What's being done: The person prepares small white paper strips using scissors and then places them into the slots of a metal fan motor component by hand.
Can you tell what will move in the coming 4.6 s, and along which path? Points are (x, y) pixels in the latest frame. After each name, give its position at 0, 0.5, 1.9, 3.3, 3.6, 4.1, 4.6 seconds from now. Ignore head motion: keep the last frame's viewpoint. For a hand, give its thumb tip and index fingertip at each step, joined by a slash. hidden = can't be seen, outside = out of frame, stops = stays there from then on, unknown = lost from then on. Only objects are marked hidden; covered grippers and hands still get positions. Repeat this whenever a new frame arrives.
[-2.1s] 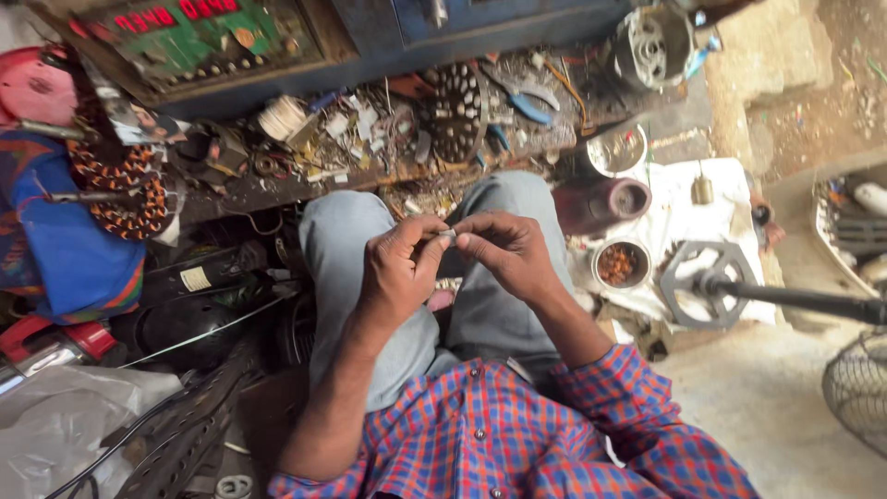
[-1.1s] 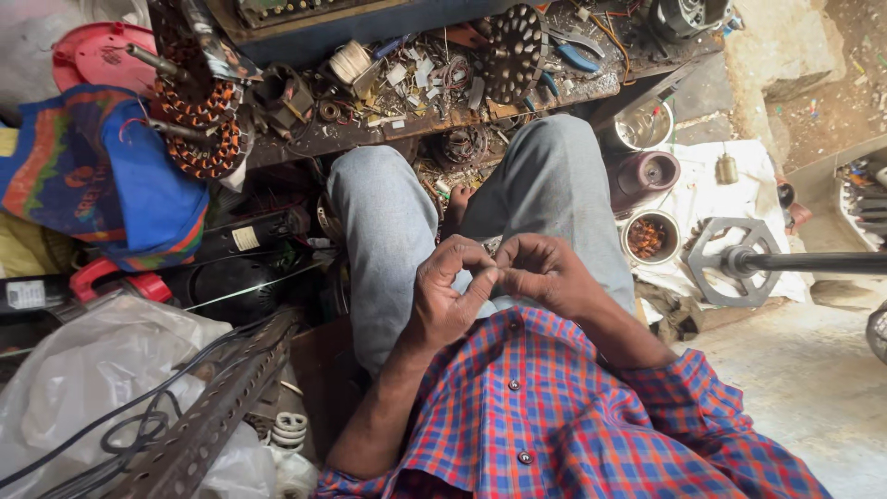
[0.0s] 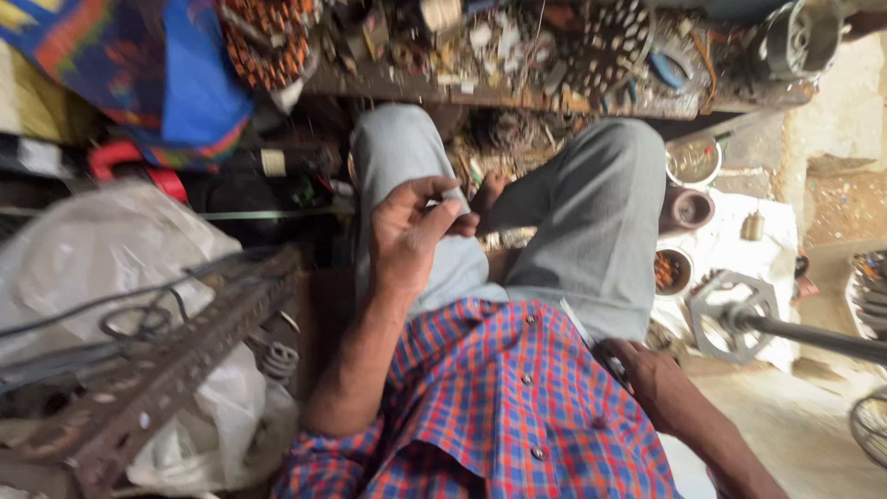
small white paper strip: (455, 200) (522, 235) (528, 240) (564, 257) (563, 264) hidden hidden
dark-handled metal scissors: (596, 349) (572, 296) (540, 290) (570, 303) (570, 303) hidden hidden
left hand: (452, 205)/(452, 188) (523, 233)/(520, 215) (528, 243)/(514, 215) (562, 260)/(559, 253) (560, 269)/(560, 261) (552, 282)/(551, 278) (546, 269)/(546, 266)
right hand: (609, 380)/(601, 345) (573, 336)/(564, 281) (539, 341)/(531, 275) (567, 267)/(569, 250) (571, 264)/(570, 260) (560, 271)/(553, 268) (557, 270)/(554, 261)

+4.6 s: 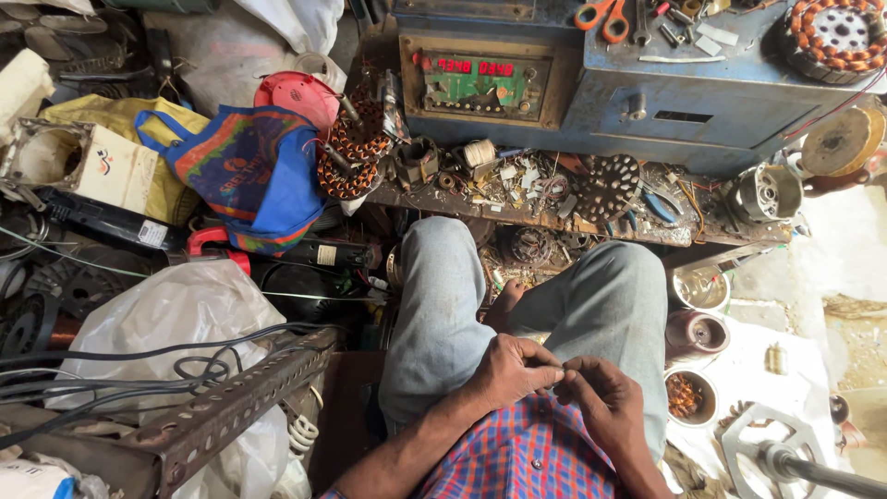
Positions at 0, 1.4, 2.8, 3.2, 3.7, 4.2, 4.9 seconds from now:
small white paper strip: hidden (556, 356) hidden hidden hidden (568, 300) (566, 258)
left hand: (560, 372)/(560, 369) (552, 355)/(553, 354) outside outside outside (525, 311)/(526, 303) (558, 249)/(559, 245)
right hand: (571, 375)/(568, 368) (561, 359)/(559, 358) (565, 480)/(574, 476) (566, 494)/(573, 485) (568, 467)/(571, 458) (580, 312)/(583, 295) (576, 262)/(578, 262)

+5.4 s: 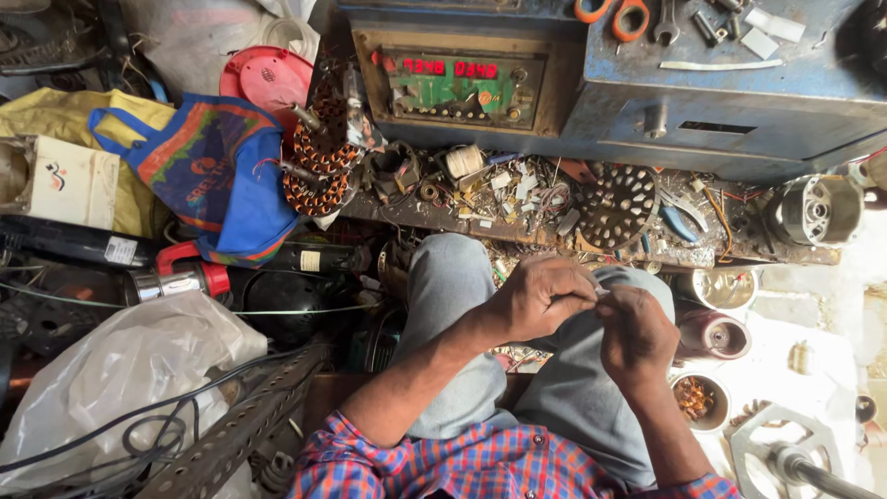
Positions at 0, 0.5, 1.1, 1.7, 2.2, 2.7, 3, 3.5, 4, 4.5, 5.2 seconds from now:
small white paper strip: (600, 291) (609, 220) hidden hidden hidden hidden hidden hidden hidden hidden hidden
slotted metal fan stator: (618, 207) (618, 207) (634, 213) (633, 207) (634, 211) (622, 209) (621, 214) (598, 209) stops
left hand: (590, 301)/(590, 295) (600, 234)/(597, 221) (641, 212)/(643, 211) (636, 213)/(640, 212) (623, 217)/(644, 202) (574, 182)/(579, 169) (523, 189)/(526, 190) (526, 182)/(530, 172) (517, 166)/(517, 166) (487, 174)/(485, 165) (429, 308)/(426, 298)
right hand: (609, 303)/(612, 297) (603, 248)/(637, 241) (632, 246)/(647, 223) (631, 243)/(650, 220) (633, 246)/(658, 220) (640, 246)/(677, 217) (645, 245)/(669, 223) (646, 245)/(670, 223) (643, 247)/(668, 226) (663, 265)/(691, 237) outside/(617, 486)

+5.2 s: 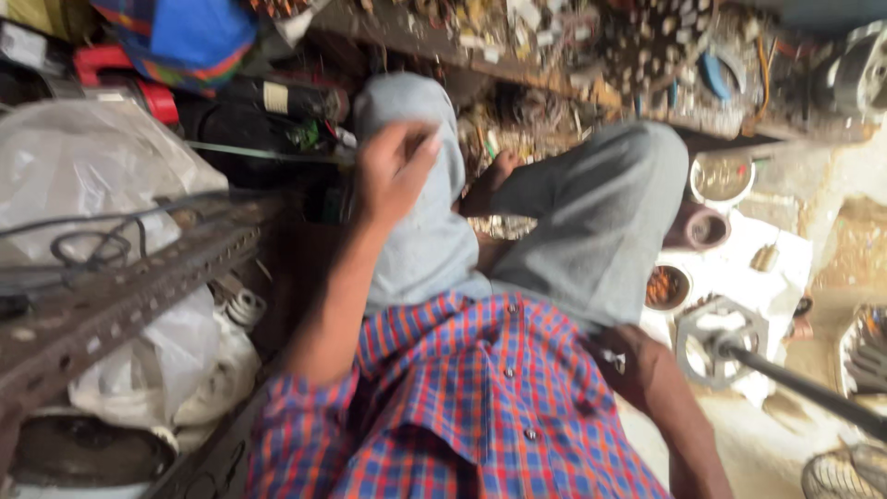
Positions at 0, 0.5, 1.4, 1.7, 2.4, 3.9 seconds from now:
dark-handled metal scissors: (604, 353) (613, 353) (651, 345) (570, 314) (564, 290) (574, 329)
right hand: (593, 353)/(600, 339) (609, 370)/(615, 334) (667, 371)/(652, 326) (601, 348)/(587, 309) (574, 295)/(556, 268) (586, 359)/(580, 316)

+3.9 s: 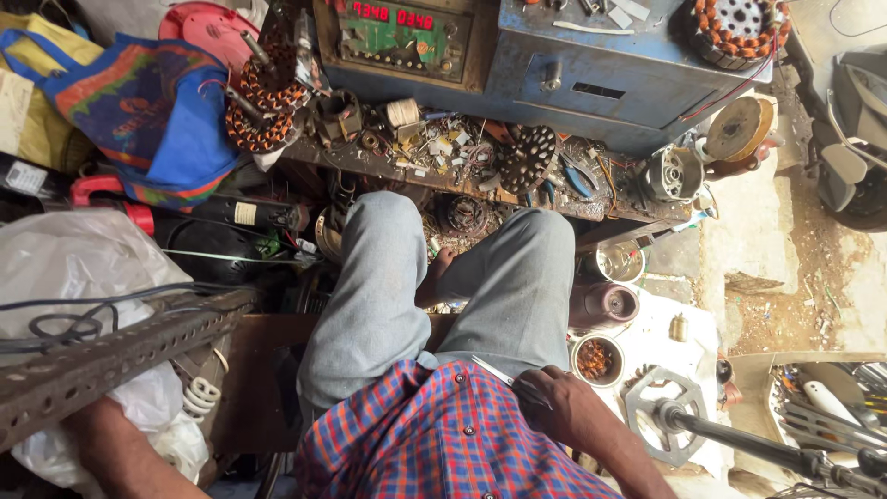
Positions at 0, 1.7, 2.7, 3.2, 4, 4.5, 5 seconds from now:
dark-handled metal scissors: (513, 384) (538, 412) (538, 412) (538, 412) (513, 403) (494, 348) (479, 345)
small white paper strip: hidden hidden (520, 328) (500, 319) (470, 306) (484, 311) (483, 308)
left hand: (81, 373)/(54, 365) (585, 62)/(587, 55) (519, 321)/(525, 316) (503, 326)/(504, 327) (468, 301)/(475, 293) (483, 308)/(480, 282) (483, 304)/(474, 271)
right hand: (532, 416)/(519, 377) (556, 361)/(567, 333) (523, 327)/(528, 327) (535, 330)/(539, 324) (524, 442)/(523, 410) (491, 416)/(487, 352) (473, 404)/(479, 347)

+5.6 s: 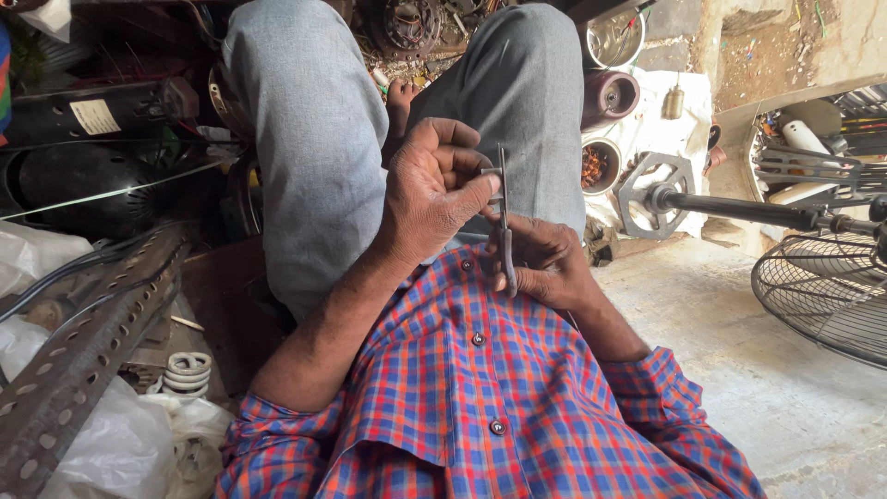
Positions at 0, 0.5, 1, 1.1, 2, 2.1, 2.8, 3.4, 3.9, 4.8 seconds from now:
dark-handled metal scissors: (504, 227) (532, 237) (574, 300) stops
small white paper strip: (492, 180) (476, 179) (548, 201) (547, 189) (528, 206) (529, 210) (523, 197) (516, 202) (514, 208) (516, 221)
left hand: (492, 178)/(476, 139) (477, 176)/(466, 145) (548, 233)/(573, 197) (551, 238)/(575, 200) (529, 207)/(532, 201) (532, 205)/(534, 202) (521, 199)/(524, 190) (516, 200)/(518, 196) (513, 205)/(512, 202) (516, 215)/(515, 209)
right hand: (500, 286)/(491, 212) (526, 283)/(530, 220) (561, 218)/(542, 209) (557, 206)/(539, 202) (530, 206)/(528, 203) (531, 206)/(525, 202) (528, 202)/(521, 196) (527, 204)/(521, 199) (530, 206)/(524, 203) (533, 219)/(527, 214)

